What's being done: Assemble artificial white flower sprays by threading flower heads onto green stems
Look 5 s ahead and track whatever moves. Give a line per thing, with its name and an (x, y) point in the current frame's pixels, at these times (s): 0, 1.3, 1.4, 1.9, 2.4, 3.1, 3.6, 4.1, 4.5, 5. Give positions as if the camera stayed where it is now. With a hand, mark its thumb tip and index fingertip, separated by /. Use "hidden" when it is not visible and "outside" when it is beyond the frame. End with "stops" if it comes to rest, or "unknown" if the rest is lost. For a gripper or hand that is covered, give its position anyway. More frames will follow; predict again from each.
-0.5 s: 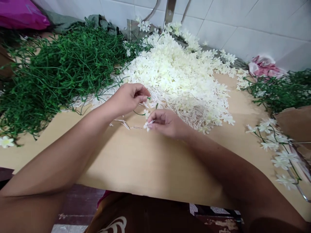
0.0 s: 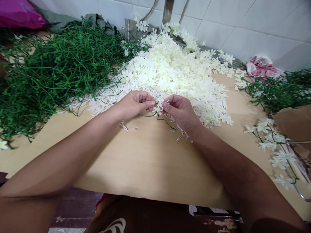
green stem with white blossoms: (148, 116) (146, 125) (146, 123) (145, 125) (146, 124) (150, 124) (189, 97) hidden hidden hidden
thin bent green stem: (164, 120) (164, 120) (164, 120) (164, 120) (164, 120) (164, 120) (164, 120) (164, 120) (164, 120) (151, 119)
white flower head: (162, 105) (158, 111) (158, 111) (157, 114) (158, 109) (158, 113) hidden hidden hidden hidden
left hand: (158, 105)/(154, 105) (157, 110)/(153, 112) (156, 110)/(153, 112) (154, 112)/(152, 113) (157, 110)/(152, 115) (158, 111)/(152, 116) (154, 93)/(154, 106) (156, 99)/(156, 108) (159, 112)/(156, 108) (151, 102)/(152, 101)
right hand: (160, 106)/(164, 104) (154, 113)/(162, 113) (154, 113)/(162, 112) (153, 115)/(161, 114) (156, 112)/(160, 109) (156, 115)/(163, 113) (187, 106)/(193, 104) unknown

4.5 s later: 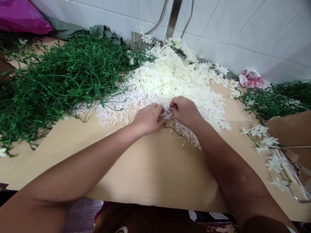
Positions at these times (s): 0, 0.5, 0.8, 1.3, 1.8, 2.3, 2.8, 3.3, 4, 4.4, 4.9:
thin bent green stem: (171, 127) (159, 126) (160, 113) (146, 124) (159, 113) (145, 126) (147, 129) (146, 129) (140, 129) (142, 129) (147, 126)
white flower head: hidden hidden hidden hidden hidden hidden hidden hidden hidden (172, 103) (164, 104)
left hand: (164, 118)/(161, 115) (157, 109)/(157, 108) (157, 113)/(156, 113) (153, 105)/(157, 101) (158, 112)/(156, 113) (154, 108)/(160, 102) (168, 106)/(166, 107) (173, 110)/(160, 112) (158, 107)/(158, 107) (162, 108)/(161, 104) (162, 103)/(160, 102)
right hand: (172, 108)/(171, 109) (174, 110)/(173, 111) (179, 101)/(178, 102) (179, 103)/(177, 102) (173, 110)/(171, 111) (175, 99)/(181, 100) (168, 100)/(172, 98) (162, 108)/(166, 101) (170, 106)/(170, 109) (171, 99)/(175, 100) (168, 100)/(169, 106)

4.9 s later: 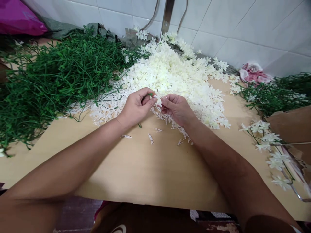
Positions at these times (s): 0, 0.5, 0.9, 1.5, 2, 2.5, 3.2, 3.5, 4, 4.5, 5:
thin bent green stem: (139, 124) (134, 125) (135, 126) (134, 125) (134, 125) (133, 127) (135, 125) (134, 127) (130, 130) (129, 131) (133, 131)
white flower head: (158, 101) (156, 100) (157, 102) (158, 100) (158, 98) (162, 97) (159, 100) (158, 102) (156, 106) (157, 109) (160, 107)
left hand: (155, 100)/(154, 100) (153, 100)/(148, 103) (155, 101)/(151, 105) (158, 99)/(155, 99) (156, 101)/(154, 101) (153, 100)/(154, 110) (158, 103)/(149, 110) (157, 103)/(149, 112) (155, 109)/(148, 114) (157, 110)/(150, 116) (161, 108)/(151, 115)
right hand: (161, 97)/(164, 103) (160, 101)/(161, 102) (161, 101)/(161, 105) (159, 102)/(161, 101) (156, 102)/(160, 95) (159, 99)/(163, 101) (158, 101)/(163, 103) (157, 103)/(162, 104) (152, 109)/(161, 109) (154, 112)/(162, 111) (160, 109)/(162, 108)

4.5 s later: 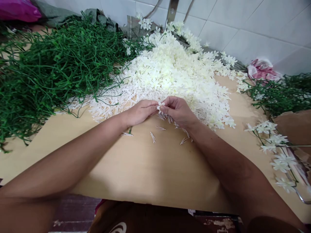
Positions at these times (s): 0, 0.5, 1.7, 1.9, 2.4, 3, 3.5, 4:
left hand: (161, 107)/(152, 114) (165, 105)/(154, 113) (162, 107)/(153, 113) (163, 109)/(155, 115) (161, 108)/(153, 114) (162, 109)/(153, 116) (162, 109)/(154, 115) (165, 112)/(158, 118)
right hand: (157, 110)/(165, 109) (164, 107)/(166, 105) (162, 108)/(168, 106) (161, 109)/(167, 107) (163, 108)/(167, 106) (161, 111)/(165, 109) (161, 109)/(166, 108) (161, 113)/(166, 112)

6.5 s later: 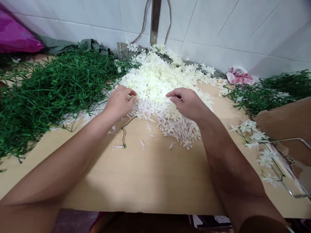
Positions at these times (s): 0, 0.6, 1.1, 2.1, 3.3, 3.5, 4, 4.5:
thin bent green stem: (123, 128) (123, 128) (123, 133) (129, 141) stops
white flower head: hidden hidden (141, 105) (148, 111) (149, 110) (148, 109) (151, 109) (148, 110)
left hand: (133, 97)/(135, 96) (142, 92)/(141, 93) (141, 108)/(141, 100) (147, 114)/(148, 107) (149, 114)/(149, 107) (149, 113)/(149, 106) (148, 111)/(148, 109) (149, 113)/(147, 113)
right hand: (171, 98)/(166, 99) (177, 107)/(174, 110) (169, 97)/(169, 101) (151, 110)/(153, 111) (149, 111)/(153, 115) (149, 112)/(153, 113) (151, 110)/(156, 108) (147, 113)/(153, 110)

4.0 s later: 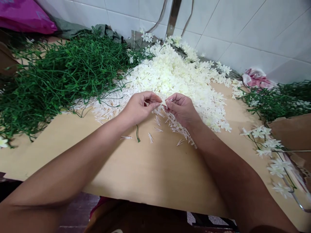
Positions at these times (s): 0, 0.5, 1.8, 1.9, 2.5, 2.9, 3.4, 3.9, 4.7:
thin bent green stem: (138, 131) (138, 131) (145, 130) (144, 130) (144, 130) (143, 129) (143, 130) (145, 134) (153, 141)
left hand: (160, 104)/(159, 103) (161, 106)/(159, 106) (164, 104)/(159, 105) (163, 103)/(158, 104) (164, 105)/(158, 104) (164, 104)/(159, 102) (163, 109)/(159, 107) (160, 108)/(162, 105) (154, 135)/(156, 132)
right hand: (165, 102)/(169, 102) (161, 105)/(166, 103) (162, 103)/(166, 105) (162, 103)/(166, 105) (162, 103)/(168, 105) (161, 103)/(167, 105) (159, 107)/(166, 108) (160, 111)/(159, 101) (167, 98)/(171, 99)

